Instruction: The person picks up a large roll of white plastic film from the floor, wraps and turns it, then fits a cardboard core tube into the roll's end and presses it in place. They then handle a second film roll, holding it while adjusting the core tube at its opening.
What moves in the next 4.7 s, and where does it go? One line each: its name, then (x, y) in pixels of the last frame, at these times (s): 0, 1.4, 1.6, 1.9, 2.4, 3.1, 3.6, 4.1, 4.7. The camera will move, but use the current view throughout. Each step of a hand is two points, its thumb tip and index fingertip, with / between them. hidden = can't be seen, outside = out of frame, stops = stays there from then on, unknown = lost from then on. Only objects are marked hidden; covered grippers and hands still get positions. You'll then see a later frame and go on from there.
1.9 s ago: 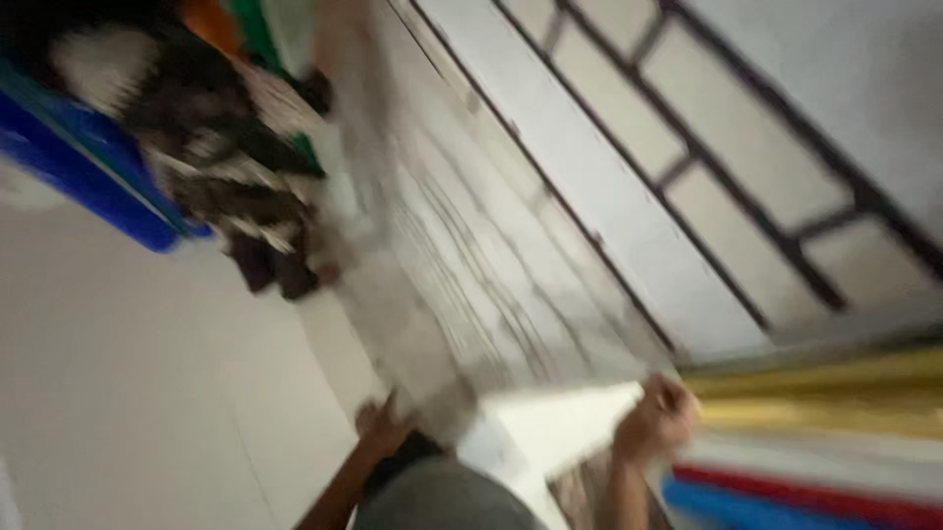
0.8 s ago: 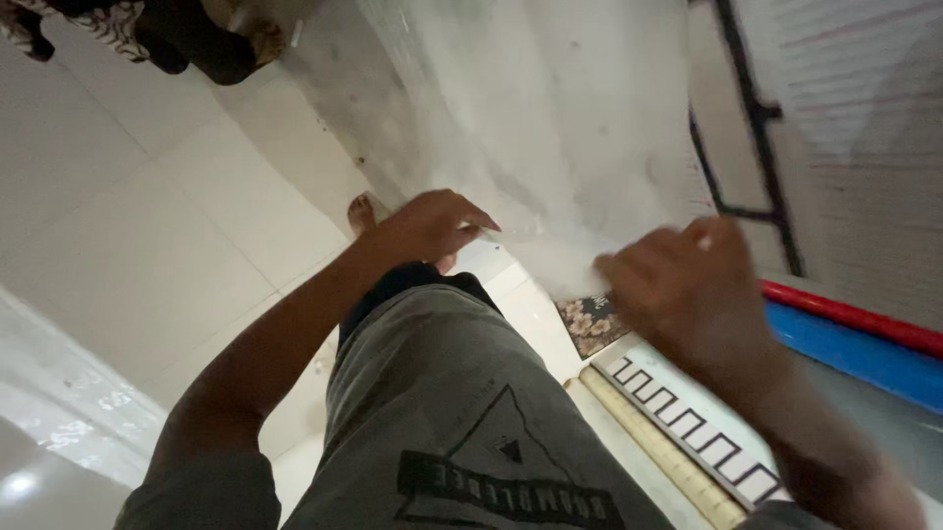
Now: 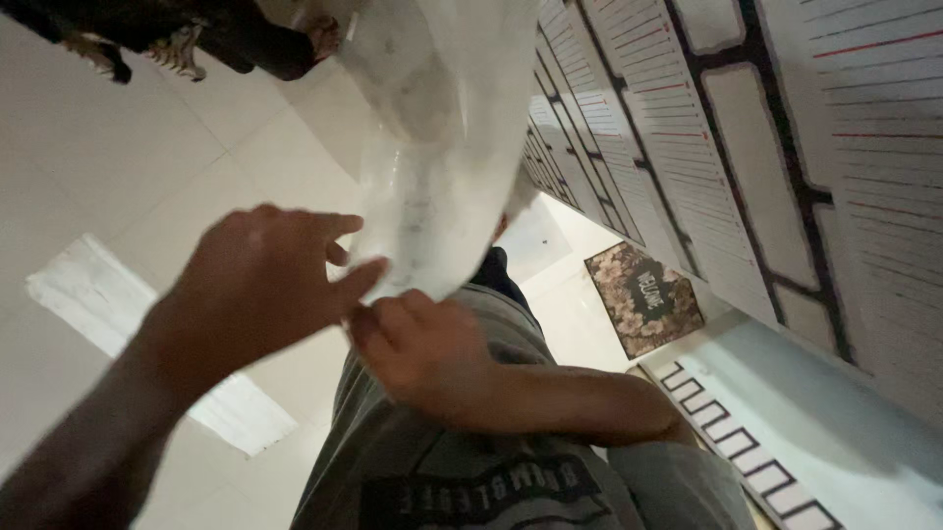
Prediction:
translucent white plastic film roll: (435, 184) (337, 152) (349, 131) (324, 138) (281, 44) outside (525, 93) (479, 187) (488, 212)
left hand: (374, 270)/(347, 254) (265, 130)/(255, 137) (227, 101)/(263, 85) (237, 93)/(268, 91) (258, 36)/outside (340, 2)/outside (444, 229)/(460, 204) (443, 272)/(494, 220) (440, 310)/(447, 304)
right hand: (353, 337)/(353, 309) (392, 251)/(399, 213) (390, 236)/(371, 208) (399, 232)/(359, 211) (361, 102)/(340, 81) (445, 161)/(439, 131) (515, 242)/(514, 211) (538, 290)/(538, 283) (536, 300)/(555, 306)

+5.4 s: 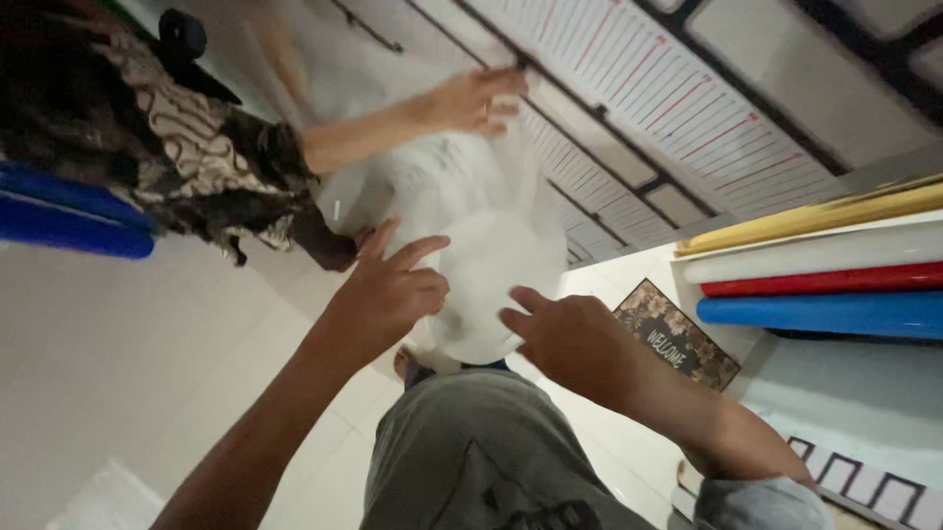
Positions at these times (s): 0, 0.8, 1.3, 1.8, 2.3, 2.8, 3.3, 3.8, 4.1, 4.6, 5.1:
translucent white plastic film roll: (486, 272) (540, 314) (564, 368) (576, 352) (586, 341) (606, 336) (622, 325) (630, 318) (622, 322) (608, 307) (603, 298)
left hand: (430, 310)/(427, 312) (479, 310)/(482, 284) (498, 348)/(500, 311) (516, 332)/(535, 286) (547, 302)/(547, 298) (565, 299)/(585, 275) (557, 314)/(569, 285) (590, 292)/(603, 269) (602, 262)/(616, 248) (563, 256)/(570, 252) (581, 256)/(590, 247)
right hand: (519, 356)/(516, 327) (590, 383)/(592, 374) (589, 430)/(598, 435) (591, 420)/(594, 421) (580, 423)/(582, 414) (613, 408)/(620, 412) (620, 396)/(629, 377) (622, 393)/(622, 359) (619, 398)/(623, 386) (592, 379)/(598, 374) (595, 368)/(614, 353)

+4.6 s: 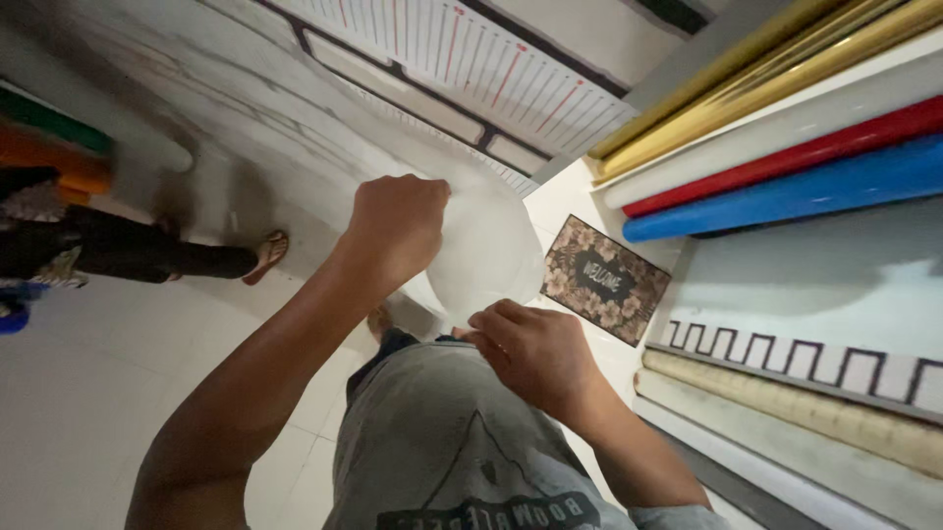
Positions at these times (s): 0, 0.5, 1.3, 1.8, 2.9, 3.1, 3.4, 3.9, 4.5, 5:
translucent white plastic film roll: (479, 258) (468, 250) (488, 256) (494, 242) (486, 234) (491, 243) (475, 252) (462, 259) (426, 250) (433, 273)
left hand: (425, 215)/(433, 208) (442, 210)/(454, 198) (438, 244)/(427, 209) (451, 254)/(431, 195) (482, 303)/(483, 293) (468, 293)/(471, 282) (461, 323)/(463, 267) (438, 316)/(455, 282) (397, 296)/(408, 290) (412, 356)/(433, 273)
right hand: (471, 337)/(477, 330) (464, 327)/(480, 306) (542, 199)/(552, 221) (545, 179)/(553, 203) (568, 264)/(565, 225) (568, 269)/(563, 257) (502, 344)/(515, 327) (499, 347)/(493, 316) (499, 306)/(504, 303) (474, 303)/(493, 299)

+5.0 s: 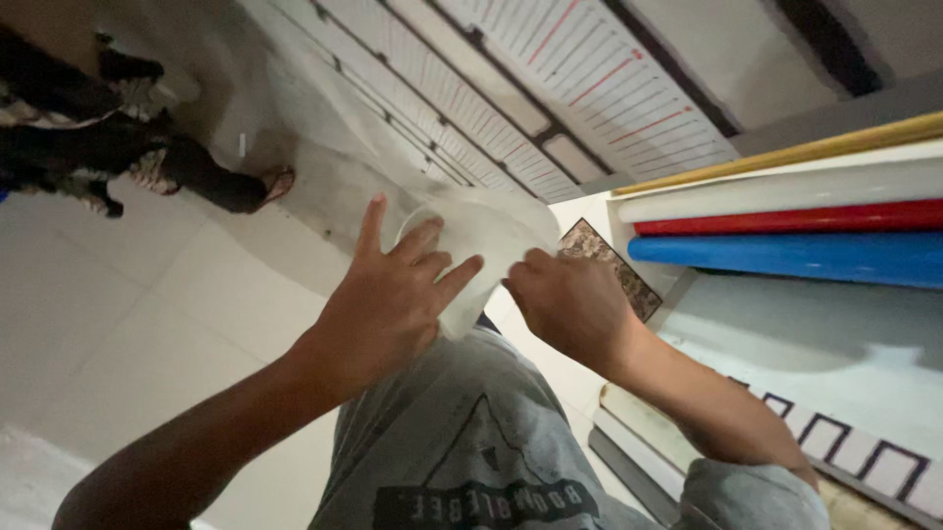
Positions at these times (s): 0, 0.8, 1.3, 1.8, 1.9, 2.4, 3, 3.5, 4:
translucent white plastic film roll: (474, 247) (493, 250) (528, 278) (524, 286) (519, 281) (540, 299) (562, 296) (592, 303) (607, 304)
left hand: (437, 325)/(475, 248) (438, 296)/(448, 295) (465, 318)/(470, 316) (483, 342)/(493, 340) (471, 337)/(476, 340) (464, 322)/(462, 330) (502, 322)/(496, 324) (521, 328)/(525, 319) (541, 341)/(546, 334)
right hand: (508, 286)/(527, 286) (554, 321)/(546, 301) (583, 343)/(576, 322) (560, 385)/(556, 345) (553, 396)/(573, 346) (634, 389)/(618, 369) (594, 377)/(590, 353) (617, 367)/(619, 364) (603, 401)/(614, 381)

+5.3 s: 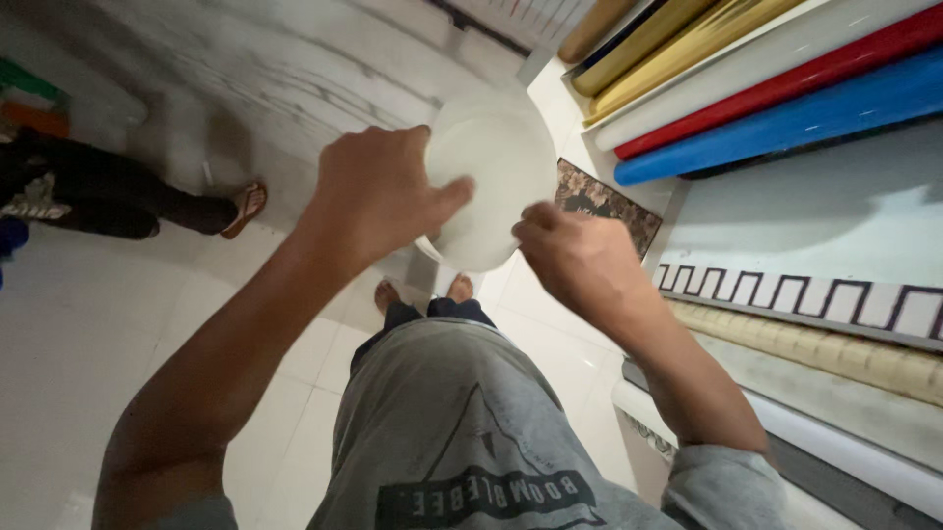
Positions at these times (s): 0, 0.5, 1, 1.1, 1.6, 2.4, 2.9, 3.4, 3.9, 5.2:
translucent white plastic film roll: (486, 191) (508, 187) (491, 157) (504, 135) (477, 139) (437, 192) (437, 158) (448, 171) (468, 174) (519, 204)
left hand: (444, 192)/(410, 178) (455, 148)/(466, 142) (475, 92)/(460, 40) (497, 128)/(461, 44) (471, 243)/(474, 201) (357, 203)/(352, 169) (358, 243)/(360, 216) (356, 234)/(365, 218) (386, 222)/(390, 199) (491, 237)/(479, 182)
right hand: (526, 249)/(515, 234) (569, 216)/(562, 208) (547, 203)/(559, 195) (536, 212)/(545, 191) (556, 187)/(548, 164) (475, 231)/(462, 205) (520, 217)/(539, 221) (540, 159)/(533, 140) (534, 200)/(552, 205) (577, 222)/(587, 224)

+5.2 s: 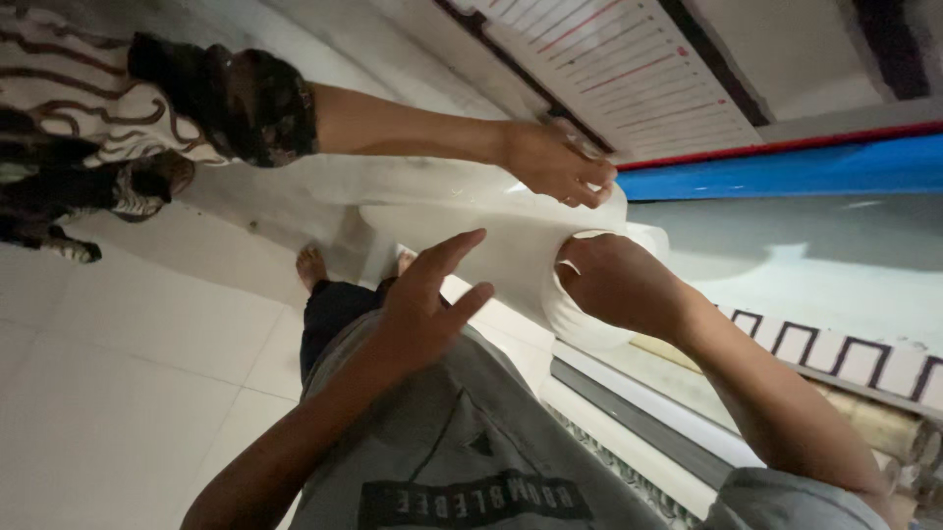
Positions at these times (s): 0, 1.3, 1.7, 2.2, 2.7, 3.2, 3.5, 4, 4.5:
translucent white plastic film roll: (508, 250) (517, 233) (497, 220) (480, 237) (455, 183) (453, 222) (467, 221) (466, 210) (472, 229)
left hand: (493, 294)/(481, 233) (546, 324)/(526, 238) (507, 297)/(467, 210) (444, 274)/(408, 202) (456, 275)/(408, 194) (447, 268)/(423, 184) (384, 251)/(376, 190) (398, 269)/(401, 230) (402, 262)/(408, 228)
right hand: (564, 277)/(571, 278) (555, 315)/(548, 299) (527, 231)/(512, 207) (554, 222)/(517, 194) (558, 282)/(524, 221) (502, 338)/(474, 307) (536, 285)/(527, 283) (560, 244)/(581, 252) (571, 247)/(576, 248)

